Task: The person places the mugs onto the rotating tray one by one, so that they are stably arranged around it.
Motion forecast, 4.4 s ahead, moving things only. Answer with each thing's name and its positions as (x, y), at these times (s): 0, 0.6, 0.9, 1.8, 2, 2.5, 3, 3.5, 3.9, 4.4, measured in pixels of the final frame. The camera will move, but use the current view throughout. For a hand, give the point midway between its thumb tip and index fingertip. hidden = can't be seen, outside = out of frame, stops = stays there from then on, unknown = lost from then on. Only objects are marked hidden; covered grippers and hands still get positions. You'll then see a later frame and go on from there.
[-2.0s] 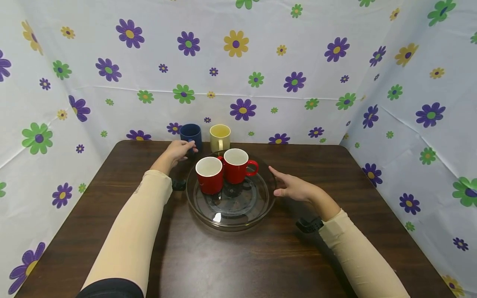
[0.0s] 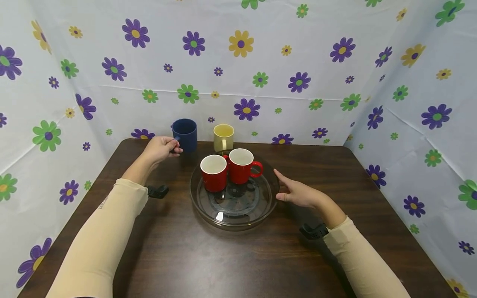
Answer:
blue mug: (185, 135) (177, 137) (175, 138) (179, 147) (180, 148) (185, 151) (190, 154) (196, 156) (199, 158) (205, 159)
left hand: (176, 145) (165, 150) (162, 152) (162, 161) (162, 162) (166, 165) (170, 168) (176, 170) (180, 171) (186, 173)

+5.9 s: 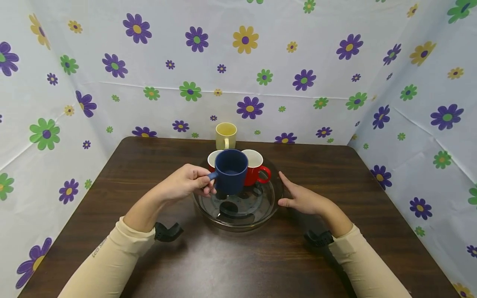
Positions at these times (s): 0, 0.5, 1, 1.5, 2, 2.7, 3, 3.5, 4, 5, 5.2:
blue mug: (231, 171) (242, 181) (248, 189) (253, 189) (254, 191) (257, 190) (258, 191) (259, 191) (258, 190) stops
left hand: (212, 187) (223, 195) (231, 200) (239, 201) (242, 207) (244, 205) (247, 204) (247, 204) (246, 204) (243, 201) (241, 202)

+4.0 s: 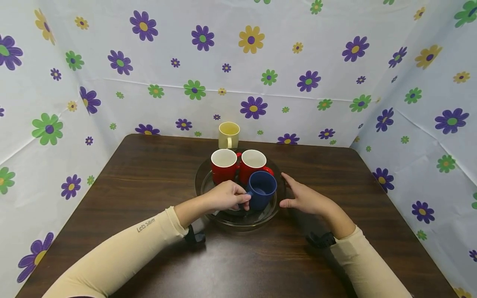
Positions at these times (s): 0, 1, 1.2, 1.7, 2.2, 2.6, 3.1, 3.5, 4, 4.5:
left hand: (249, 204) (246, 201) (244, 201) (244, 201) (238, 191) (222, 143) (220, 138) (222, 139) (225, 145) (223, 143)

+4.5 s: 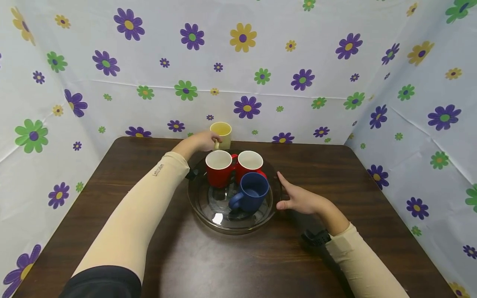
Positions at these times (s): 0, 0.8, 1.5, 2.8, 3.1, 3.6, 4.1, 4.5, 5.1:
left hand: (217, 144) (208, 142) (211, 147) (208, 144) (208, 142) (205, 139) stops

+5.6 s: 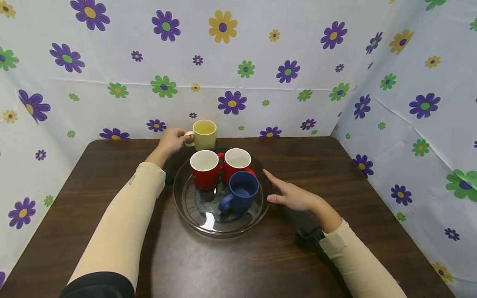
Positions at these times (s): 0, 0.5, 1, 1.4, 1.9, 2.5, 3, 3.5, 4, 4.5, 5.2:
yellow mug: (205, 134) (202, 131) (197, 127) (190, 125) (180, 127) (175, 128) (173, 129) (167, 131) (166, 132) (163, 135) (162, 137)
left hand: (189, 137) (186, 133) (179, 127) (172, 126) (161, 128) (155, 129) (152, 131) (147, 132) (145, 134) (142, 137) (141, 139)

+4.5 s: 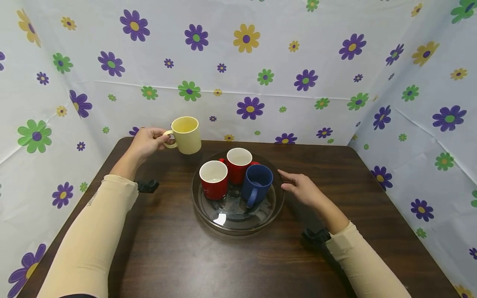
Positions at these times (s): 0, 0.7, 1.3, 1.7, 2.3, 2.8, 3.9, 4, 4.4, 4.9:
yellow mug: (186, 135) (185, 137) (185, 139) (184, 140) (184, 143) (183, 141) (175, 140) (175, 140) (174, 142) (174, 145)
left hand: (168, 135) (167, 137) (166, 140) (166, 141) (166, 143) (164, 142) (155, 141) (155, 141) (152, 145) (150, 147)
right hand: (281, 179) (269, 177) (263, 178) (264, 175) (260, 182) (262, 182) (277, 184) stops

